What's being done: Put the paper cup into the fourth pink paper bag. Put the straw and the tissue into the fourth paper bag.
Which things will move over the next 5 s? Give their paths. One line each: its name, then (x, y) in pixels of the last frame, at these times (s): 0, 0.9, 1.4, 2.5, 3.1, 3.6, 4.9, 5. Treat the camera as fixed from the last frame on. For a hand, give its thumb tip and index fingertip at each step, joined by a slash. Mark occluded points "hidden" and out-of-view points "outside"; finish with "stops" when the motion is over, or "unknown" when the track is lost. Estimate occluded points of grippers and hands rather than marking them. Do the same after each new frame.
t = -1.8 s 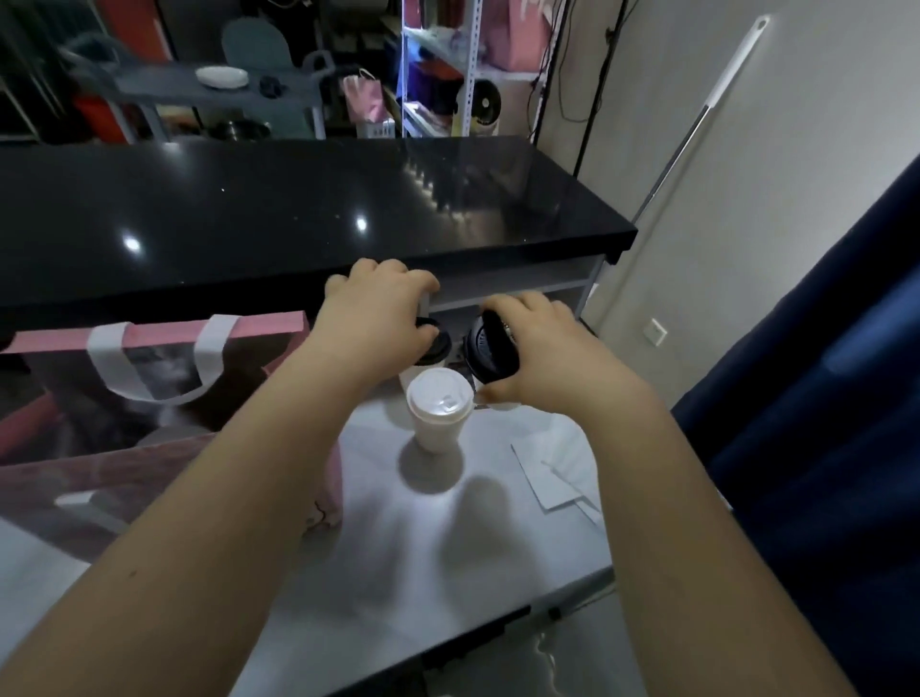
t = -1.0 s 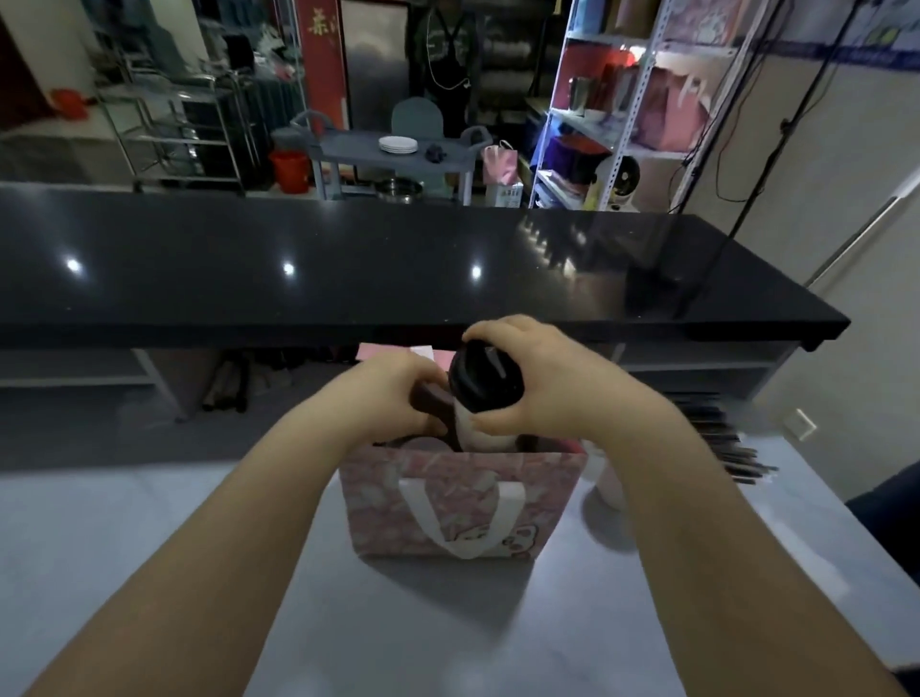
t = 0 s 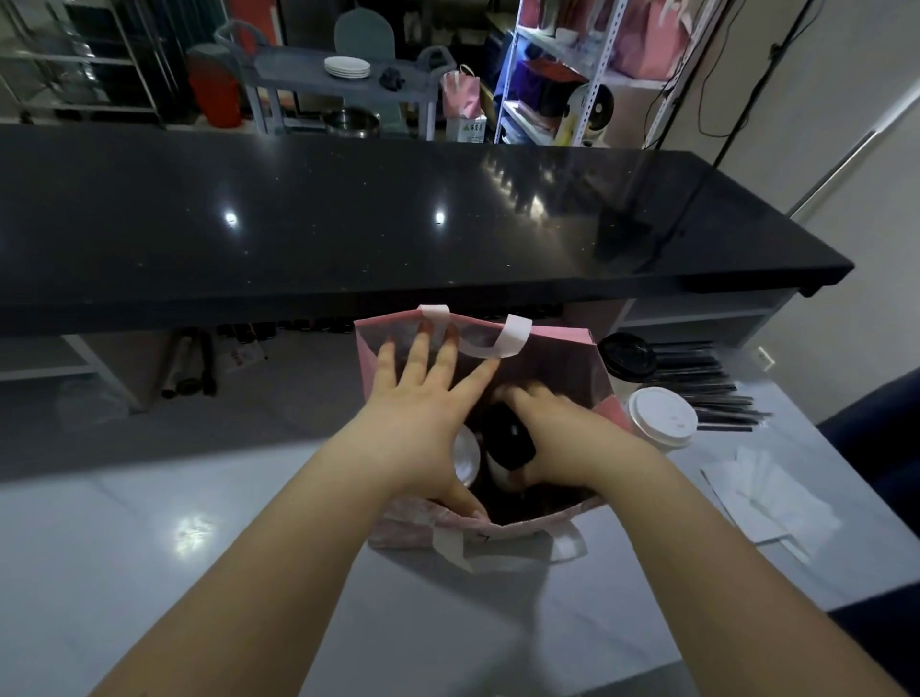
paper cup with black lid: (506, 440) (509, 460) (523, 455) stops
pink paper bag with cat print: (482, 446) (485, 450) (486, 456) (452, 429) stops
bunch of wrapped black straws: hidden hidden hidden hidden hidden hidden (741, 341) (757, 321)
left hand: (481, 505)/(498, 341) (483, 499)/(493, 342) (479, 495)/(488, 350) (694, 382)/(692, 356) (797, 449)/(795, 416) (738, 427)/(725, 398) (743, 348)/(739, 310) (754, 324)/(753, 283)
right hand: (504, 476)/(490, 391) (508, 493)/(481, 405) (483, 479)/(474, 398) (724, 413)/(709, 376) (847, 467)/(835, 441) (772, 441)/(756, 417) (769, 348)/(760, 348) (781, 334)/(778, 335)

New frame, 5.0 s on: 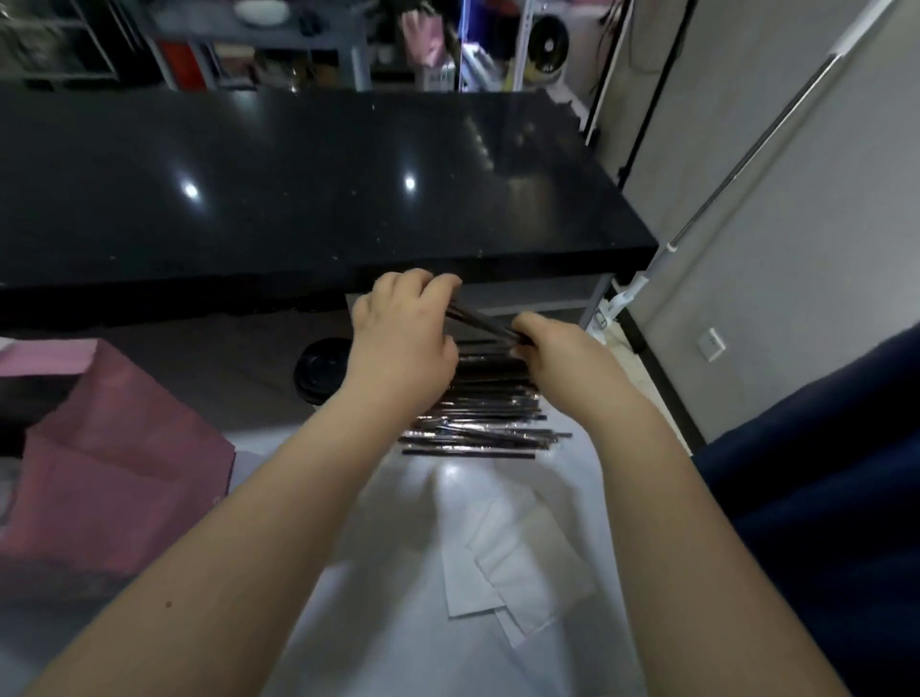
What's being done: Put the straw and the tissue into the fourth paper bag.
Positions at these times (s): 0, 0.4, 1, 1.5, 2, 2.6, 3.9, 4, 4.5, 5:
pink paper bag with cat print: (101, 467) (101, 467) (101, 467) (122, 478) (121, 474) (90, 456) stops
bunch of wrapped black straws: (484, 323) (295, 221) outside outside hidden hidden hidden hidden hidden hidden
white tissue: (532, 563) (532, 563) (532, 563) (532, 563) (532, 563) hidden (499, 554) (496, 551) (488, 570) (489, 562)
left hand: (442, 333)/(449, 276) (216, 241)/(211, 158) outside outside outside outside (446, 578)/(451, 552) (444, 577)/(453, 549) (439, 567)/(451, 538) (433, 566)/(443, 536)
right hand: (515, 341)/(514, 342) (365, 250)/(361, 260) outside outside (3, 422)/(12, 394) (28, 385)/(1, 361) (518, 545)/(490, 527) (512, 543)/(501, 537) (496, 530)/(495, 499) (500, 525)/(503, 500)

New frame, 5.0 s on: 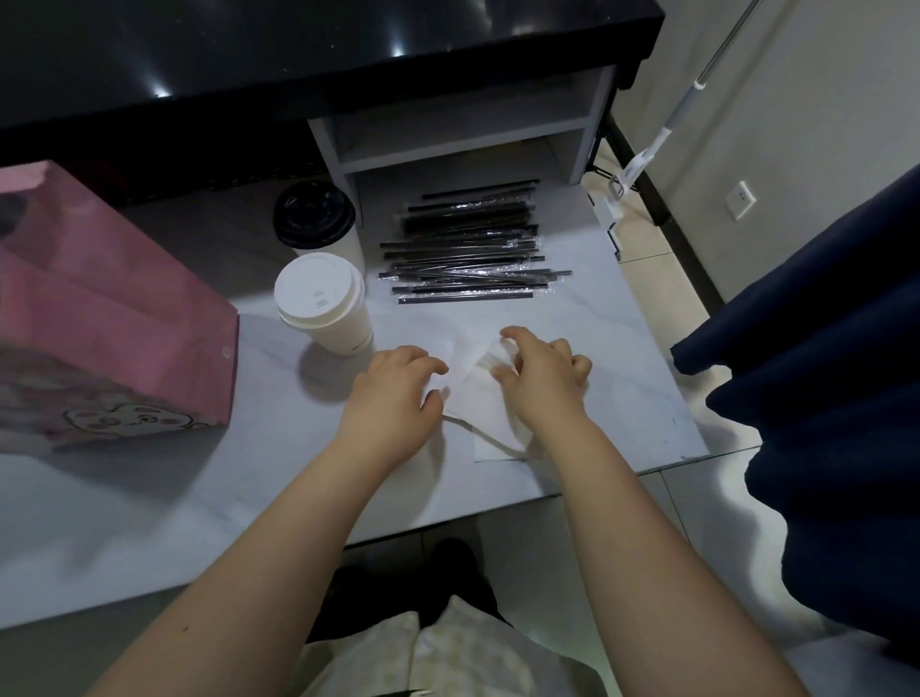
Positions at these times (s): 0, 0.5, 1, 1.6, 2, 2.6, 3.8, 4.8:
pink paper bag with cat print: (108, 316) (108, 316) (108, 316) (108, 316) (108, 316) (131, 341) stops
white tissue: (492, 395) (488, 407) (483, 399) (430, 274) (34, 160) outside hidden hidden
left hand: (433, 390)/(441, 367) (443, 388)/(454, 360) (438, 370)/(450, 341) (337, 232)/(345, 173) outside outside outside outside
right hand: (499, 359)/(501, 337) (485, 361)/(500, 360) (493, 374)/(493, 354) (438, 248)/(427, 227) (97, 132)/(86, 119) outside outside/(1, 289) (44, 261)/outside

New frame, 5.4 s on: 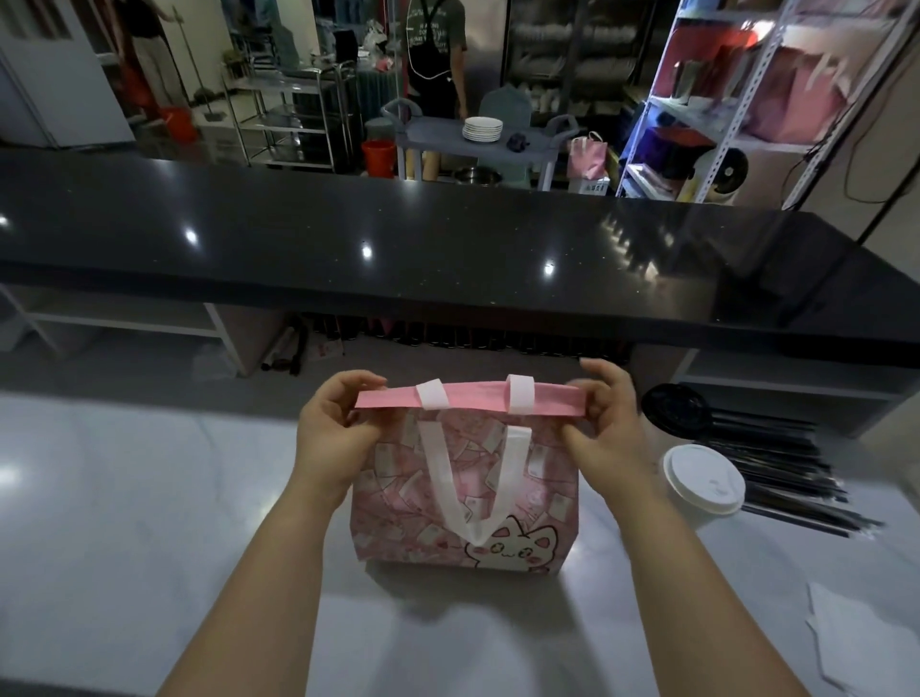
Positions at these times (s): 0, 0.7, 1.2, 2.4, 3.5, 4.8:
left hand: (396, 408)/(387, 381) (396, 410)/(401, 388) (397, 414)/(402, 383) (394, 414)/(397, 395) (392, 414)/(403, 396) (434, 405)/(424, 384)
right hand: (557, 425)/(574, 367) (521, 405)/(528, 395) (543, 337)/(556, 339) (572, 434)/(566, 426) (568, 415)/(557, 408) (570, 399)/(549, 389)

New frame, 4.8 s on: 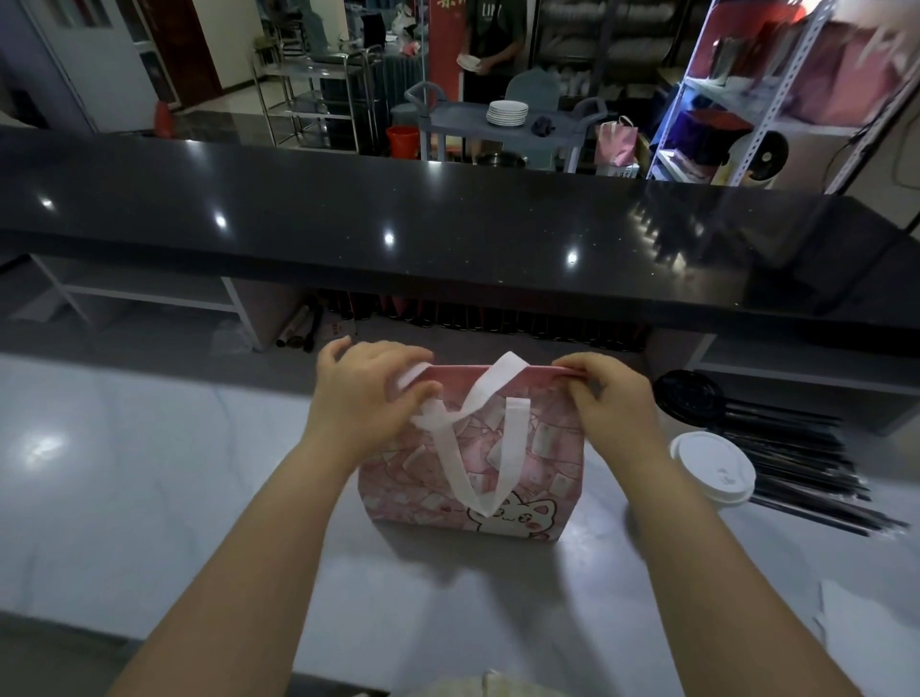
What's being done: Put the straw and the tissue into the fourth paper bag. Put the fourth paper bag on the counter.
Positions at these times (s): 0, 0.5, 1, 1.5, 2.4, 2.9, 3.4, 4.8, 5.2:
pink paper bag with cat print: (474, 450) (469, 445) (451, 420) (459, 421) (462, 427) (469, 429) (474, 434) (457, 428) (450, 438)
left hand: (434, 379)/(426, 358) (378, 371)/(391, 365) (364, 429)/(343, 399) (369, 460)/(365, 438) (440, 327)/(441, 291) (544, 359)/(552, 334) (529, 369)/(545, 360) (384, 367)/(389, 362) (364, 381)/(363, 373)
right hand: (574, 379)/(553, 368) (583, 374)/(559, 365) (553, 427)/(561, 416) (519, 475)/(532, 441) (561, 371)/(565, 363) (561, 371)/(564, 369) (550, 363)/(549, 356) (538, 360)/(527, 355) (533, 369)/(524, 362)

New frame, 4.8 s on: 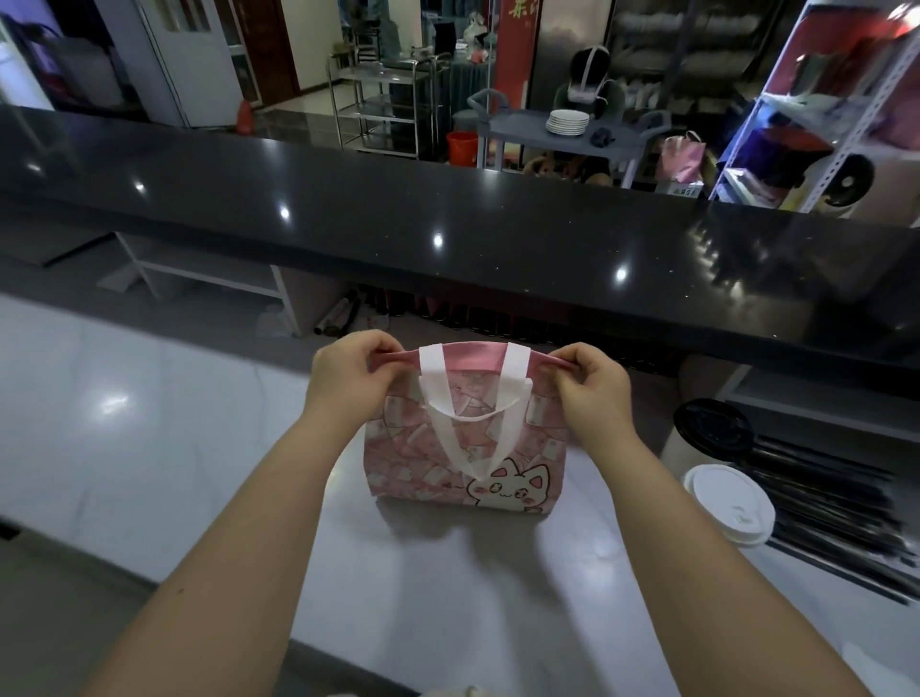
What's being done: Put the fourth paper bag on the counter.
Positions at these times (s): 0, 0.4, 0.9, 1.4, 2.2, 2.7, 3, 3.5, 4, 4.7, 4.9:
pink paper bag with cat print: (466, 428) (458, 437) (352, 429) outside outside outside outside outside outside outside outside
left hand: (402, 362)/(407, 358) (383, 373)/(382, 365) (235, 383)/(229, 377) outside outside outside outside outside outside outside outside
right hand: (554, 372)/(542, 365) (548, 380)/(538, 371) (442, 345)/(430, 345) (55, 457)/(37, 468) outside outside outside outside outside outside outside

